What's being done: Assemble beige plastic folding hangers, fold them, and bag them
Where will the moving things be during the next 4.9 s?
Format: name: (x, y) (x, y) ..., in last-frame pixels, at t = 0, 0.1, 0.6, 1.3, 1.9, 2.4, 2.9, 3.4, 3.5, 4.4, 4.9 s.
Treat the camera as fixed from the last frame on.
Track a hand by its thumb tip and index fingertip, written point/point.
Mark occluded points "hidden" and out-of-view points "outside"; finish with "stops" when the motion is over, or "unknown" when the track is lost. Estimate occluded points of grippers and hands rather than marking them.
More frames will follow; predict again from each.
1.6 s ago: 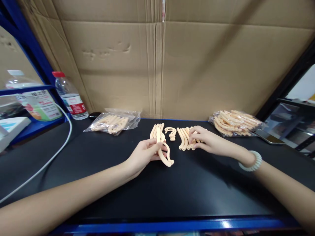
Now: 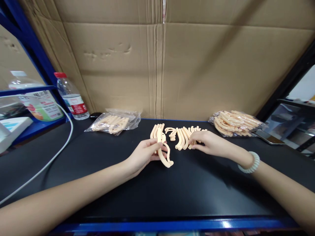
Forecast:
beige plastic hanger arm: (160, 151) (160, 151) (160, 152) (160, 152) (162, 153) (161, 149) (162, 140) (164, 152) (165, 153) (148, 155) (156, 147)
beige plastic hanger hook: (167, 149) (167, 149) (168, 149) (167, 149) (169, 148) (168, 157) (167, 166) (160, 174) (161, 176) (172, 174) (175, 164)
small beige hanger clip: hidden hidden hidden hidden hidden hidden (175, 132) (175, 150) (176, 151) (198, 129) hidden
left hand: (165, 143)/(168, 145) (165, 143)/(168, 145) (165, 143)/(168, 144) (164, 144)/(168, 147) (168, 144)/(169, 148) (167, 142)/(168, 143) (163, 143)/(168, 137) (161, 153)/(166, 155) (165, 154)/(166, 156) (159, 133)/(157, 140) (153, 131)/(152, 136)
right hand: (191, 145)/(189, 148) (190, 146)/(189, 149) (190, 144)/(189, 144) (182, 157)/(173, 151) (175, 166)/(166, 165) (174, 162)/(168, 154) (181, 141)/(178, 135) (174, 151)/(175, 161) (175, 153)/(178, 162) (205, 131)/(196, 134) (178, 165)/(173, 155)

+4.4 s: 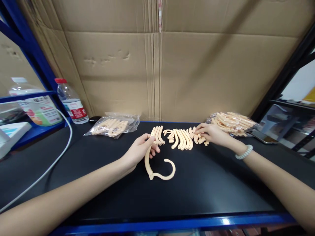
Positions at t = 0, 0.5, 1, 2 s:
beige plastic hanger arm: (147, 157) (155, 149) (160, 153) (151, 149)
beige plastic hanger hook: (170, 174) (174, 165) (176, 157) (174, 162)
left hand: (158, 135)/(156, 143) (151, 133)/(151, 139) (161, 146)/(162, 140) (170, 163)/(167, 167)
right hand: (202, 133)/(194, 135) (176, 165)/(171, 156) (175, 160)/(178, 159) (172, 163)/(176, 169)

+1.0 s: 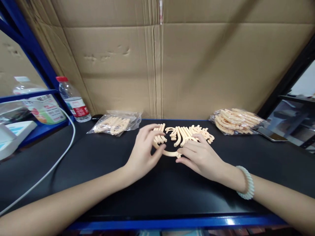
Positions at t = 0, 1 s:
beige plastic hanger arm: (162, 151) (153, 147)
left hand: (164, 144)/(164, 138) (173, 161)/(169, 165)
right hand: (178, 158)/(181, 157) (174, 162)/(179, 167)

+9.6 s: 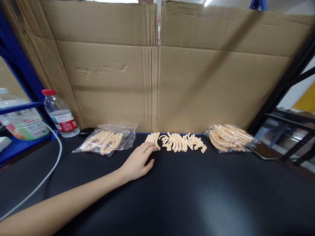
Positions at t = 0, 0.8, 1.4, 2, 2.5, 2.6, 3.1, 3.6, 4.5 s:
beige plastic hanger arm: (149, 140) (145, 147) (145, 143) (149, 142) (149, 144) (151, 144) (156, 149) (151, 157) (152, 155)
beige plastic hanger hook: hidden hidden (164, 140) (169, 135) (170, 128) (174, 126) (178, 151) (174, 151) (175, 152)
left hand: (151, 160)/(159, 150) (145, 155)/(148, 147) (146, 152)/(149, 152) (152, 154)/(153, 153) (158, 161)/(156, 159) (158, 159)/(157, 159) (166, 162)/(158, 145) (167, 164)/(160, 162) (168, 164)/(160, 164)

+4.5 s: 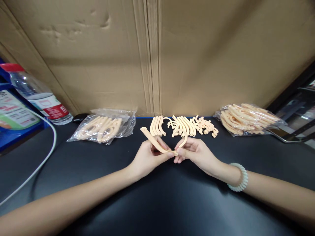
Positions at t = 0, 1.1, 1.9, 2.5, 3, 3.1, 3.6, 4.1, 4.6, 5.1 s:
beige plastic hanger arm: (156, 144) (150, 138) (148, 137) (150, 138) (152, 141) (152, 141) (154, 144) (153, 143) (154, 142) (162, 156)
beige plastic hanger hook: (184, 139) (178, 132) (174, 129) (175, 131) (169, 138) (169, 139) (167, 145) (168, 139) (170, 134) (181, 139)
beige plastic hanger arm: hidden (188, 123) (188, 123) (192, 118) (185, 132) (186, 132) (183, 139) (183, 139) (190, 140) (202, 156)
left hand: (176, 153)/(166, 152) (173, 147)/(172, 141) (172, 145)/(171, 141) (173, 147)/(172, 141) (174, 153)/(172, 149) (175, 154)/(172, 151) (176, 157)/(173, 155) (175, 156)/(170, 152) (176, 151)/(167, 148) (155, 152)/(152, 146)
right hand: (176, 151)/(177, 152) (183, 132)/(180, 134) (184, 131)/(180, 133) (192, 129)/(197, 120) (178, 146)/(176, 141) (178, 146)/(175, 142) (176, 152)/(174, 148) (176, 154)/(174, 151) (181, 152)/(181, 142) (215, 153)/(213, 148)

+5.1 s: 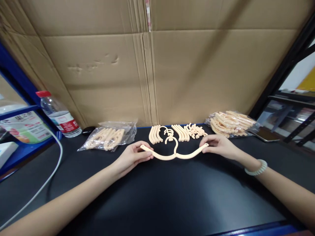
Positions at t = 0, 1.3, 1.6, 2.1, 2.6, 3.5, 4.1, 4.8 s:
left hand: (153, 153)/(150, 149) (149, 154)/(151, 155) (149, 153)/(152, 155) (148, 153)/(151, 154) (147, 152)/(151, 153) (147, 152)/(151, 152) (147, 153)/(152, 153) (150, 144)/(153, 138)

